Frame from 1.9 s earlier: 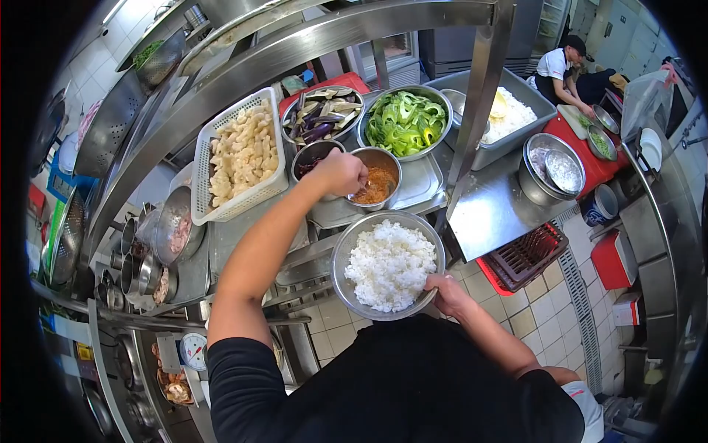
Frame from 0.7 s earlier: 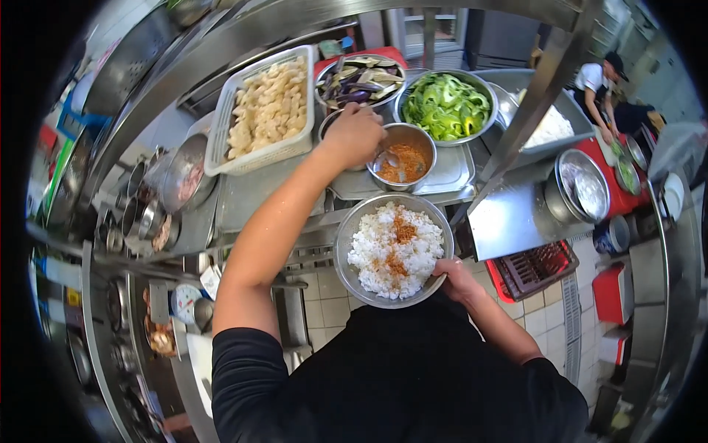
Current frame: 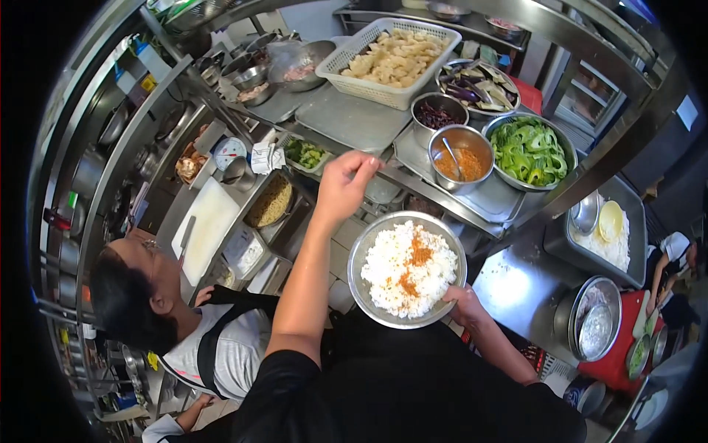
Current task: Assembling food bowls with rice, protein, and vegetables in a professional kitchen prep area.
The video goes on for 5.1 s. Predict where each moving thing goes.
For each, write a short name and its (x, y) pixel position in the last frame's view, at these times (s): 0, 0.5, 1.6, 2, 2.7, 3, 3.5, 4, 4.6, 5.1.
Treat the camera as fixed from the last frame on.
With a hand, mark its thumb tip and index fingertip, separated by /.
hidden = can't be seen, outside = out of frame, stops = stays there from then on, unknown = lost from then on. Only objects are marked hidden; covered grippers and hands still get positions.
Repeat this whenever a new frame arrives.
steel bowl of white rice: (407, 269) (422, 271) (257, 323) (199, 346) (172, 344) (155, 364) (147, 385) (146, 380) (139, 376) (139, 376)
empty steel bowl: hidden hidden hidden (136, 286) (136, 286) (136, 286) (137, 283) (134, 252) (296, 325) (259, 180)
left hand: (374, 161)/(378, 168) (387, 176)/(389, 181) (272, 300)/(276, 295) (232, 326)/(234, 321) (206, 367)/(205, 367) (187, 383)/(187, 383) (163, 392)/(163, 393) (160, 389)/(163, 386) (161, 320)/(161, 318) (146, 287)/(148, 286)
right hand: (443, 297)/(432, 270) (454, 293)/(441, 270) (349, 295)/(331, 285) (273, 309)/(263, 305) (190, 285)/(192, 286) (156, 267)/(159, 267) (147, 265)/(150, 265) (159, 244)/(159, 245) (315, 332)/(317, 325) (300, 192)/(297, 192)

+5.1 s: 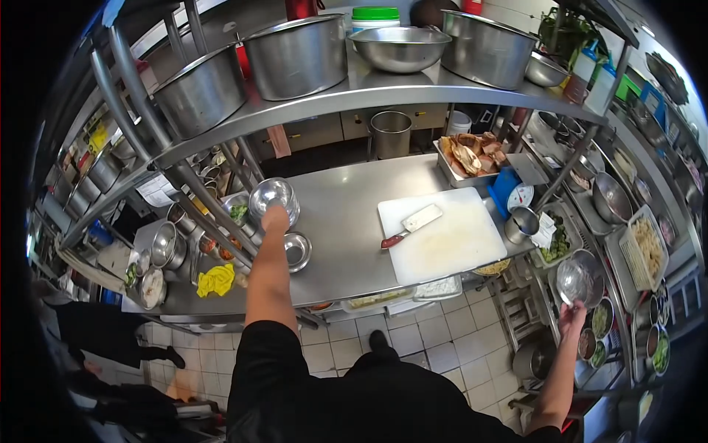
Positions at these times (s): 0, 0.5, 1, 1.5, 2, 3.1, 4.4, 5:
empty steel bowl: (580, 279) (591, 208) hidden hidden hidden hidden hidden hidden
steel mixing bowl: (272, 199) (260, 171) (347, 226) (456, 267) (377, 285) (360, 286) (283, 251) (327, 258)
white tofu strips: hidden hidden hidden hidden hidden hidden (272, 246) (333, 270)
left hand: (280, 212)/(280, 212) (246, 186)/(246, 188) (345, 251)/(343, 251) (412, 246)/(403, 241) (215, 58)/(222, 63) (210, 40)/(209, 45) (278, 250)/(275, 227) (311, 34)/(308, 43)
right hand: (576, 303)/(575, 301) (598, 224)/(591, 222) (563, 219)/(558, 222) (476, 267)/(461, 256) (410, 283)/(395, 266) (389, 277)/(370, 261) (320, 256)/(312, 231) (366, 258)/(351, 239)

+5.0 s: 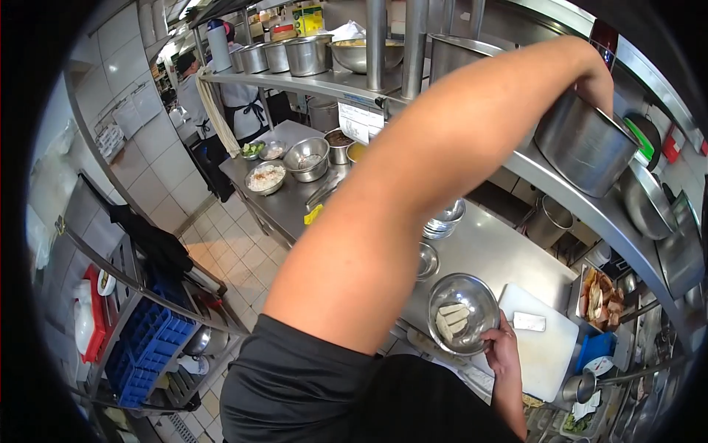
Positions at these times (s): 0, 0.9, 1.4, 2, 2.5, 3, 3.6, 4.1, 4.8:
steel mixing bowl: (464, 315) (476, 318) (489, 326) (477, 303) (484, 320) (512, 324) (512, 340) (514, 339) (494, 360)
white tofu strips: (451, 320) (463, 324) (480, 332) (471, 304) (468, 324) (505, 328) (504, 346) (505, 344) (485, 360)
round white tofu slices: hidden hidden (587, 263) (471, 317) (480, 329) (503, 341) (506, 359) (506, 358) (485, 374)
left hand: (605, 129)/(589, 128) (608, 140)/(596, 128) (579, 266)/(584, 258) (514, 292)/(516, 285) (526, 316)/(537, 302) (680, 151)/(670, 135) (621, 203)/(619, 194) (627, 195)/(625, 185) (527, 364)/(526, 353)
right hand: (485, 335)/(486, 308) (494, 341)/(498, 316) (502, 347)/(511, 322) (495, 325)/(503, 301) (502, 335)/(514, 308) (523, 350)/(533, 326) (527, 361)/(531, 337) (529, 362)/(533, 337) (509, 386)/(526, 357)

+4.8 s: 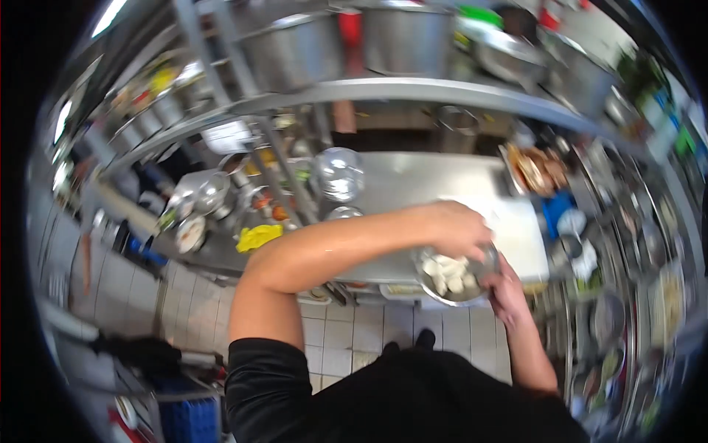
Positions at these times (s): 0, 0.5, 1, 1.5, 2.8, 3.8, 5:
steel mixing bowl: (456, 268) (475, 273) (554, 283) (600, 312) (642, 251) (647, 283) (649, 288)
white tofu strips: (447, 272) (472, 283) (553, 290) (598, 318) (639, 255) hidden hidden
round white tofu slices: (456, 285) (475, 295) (554, 301) (596, 325) (637, 260) hidden hidden
brown mushroom pieces: (478, 256) (494, 257) (563, 273) (608, 308) (647, 257) hidden hidden
handful of shredded tan strips: hidden hidden hidden (644, 210) (656, 216) (649, 282) (649, 287)
left hand: (481, 253)/(475, 244) (508, 5)/outside (647, 41)/(640, 31) (639, 216)/(638, 213) (655, 227)/(655, 221) (620, 215)/(617, 210) (657, 277)/(662, 281)
right hand: (484, 282)/(484, 250) (501, 294)/(502, 268) (568, 298)/(572, 275) (605, 327)/(609, 314) (647, 266)/(647, 262) (649, 301)/(651, 297) (649, 302)/(651, 300)

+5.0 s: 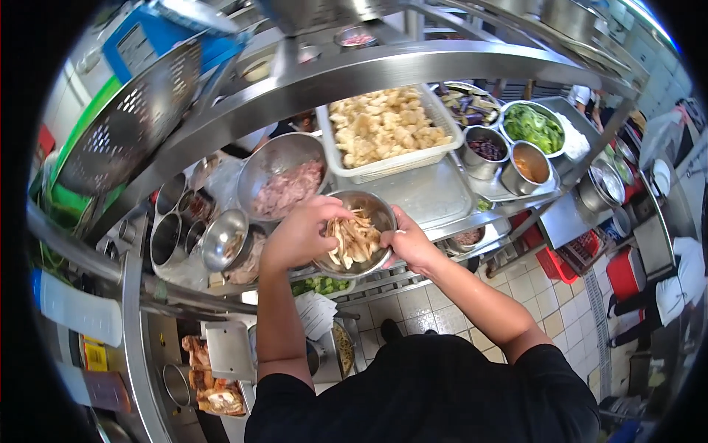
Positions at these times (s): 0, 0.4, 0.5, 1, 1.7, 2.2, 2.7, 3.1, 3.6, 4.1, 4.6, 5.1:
steel mixing bowl: (353, 234) (490, 286) (533, 310) (601, 320) (647, 273) (648, 218) (625, 160) (602, 129) (549, 88) (529, 90) (534, 83) (520, 71)
handful of shredded tan strips: (353, 238) (492, 291) (535, 315) (604, 326) (649, 270) (651, 217) (627, 159) (605, 128) (552, 89) (531, 88) (536, 82) (522, 71)
gray freezer door: hidden hidden hidden (519, 23) (519, 23) (519, 23) (519, 23) (519, 23) (519, 23) (520, 10) (520, 13) (540, 14)
left hand: (336, 233)/(344, 216) (493, 276)/(497, 269) (530, 300)/(536, 299) (613, 322)/(613, 318) (655, 253)/(656, 246) (643, 207)/(639, 210) (617, 153)/(616, 154) (593, 126)/(593, 127) (550, 93)/(550, 92) (527, 92)/(528, 93) (531, 84)/(532, 85) (523, 76)/(522, 75)
right hand: (381, 240)/(374, 213) (510, 301)/(512, 275) (544, 328)/(549, 307) (602, 337)/(610, 325) (649, 286)/(652, 280) (654, 226)/(652, 217) (632, 163)/(629, 159) (614, 130)/(608, 129) (572, 80)/(569, 77) (541, 15)/(543, 17) (540, 13)/(539, 16) (553, 37)/(552, 33)

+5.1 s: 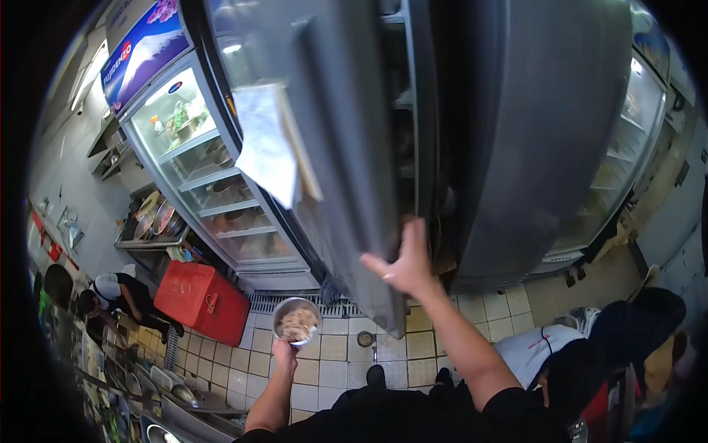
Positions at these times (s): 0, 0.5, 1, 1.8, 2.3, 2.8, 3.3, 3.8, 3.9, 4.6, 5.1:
steel mixing bowl: (297, 321) hidden hidden hidden hidden hidden hidden (276, 360) (274, 375) (254, 422) outside
handful of shredded tan strips: (298, 324) hidden hidden hidden hidden hidden hidden (279, 362) (276, 378) (258, 422) outside
gray freezer door: (326, 166) (181, 166) (168, 134) (168, 134) (168, 134) (168, 134) (179, 198) (305, 180) stops
handful of pink shrimp: hidden hidden hidden hidden (312, 84) (308, 71) (370, 212) (368, 268) (367, 278) (365, 338) (333, 341)
left hand: (290, 338)/(289, 334) (268, 312)/(268, 309) (255, 280)/(256, 279) (249, 290)/(249, 289) (248, 297)/(248, 297) (250, 321)/(250, 321) (276, 344)/(276, 344) (282, 376)/(279, 374) (279, 393)/(277, 391) (264, 438)/(261, 438) outside
right hand: (369, 260)/(404, 224) (263, 336)/(257, 304) (366, 76)/(366, 71) (318, 103)/(322, 98) (315, 85)/(311, 86) (304, 71)/(303, 73) (365, 209)/(366, 213) (430, 296)/(426, 299) (433, 309)/(431, 311) (356, 341)/(357, 342) (325, 345)/(331, 345)

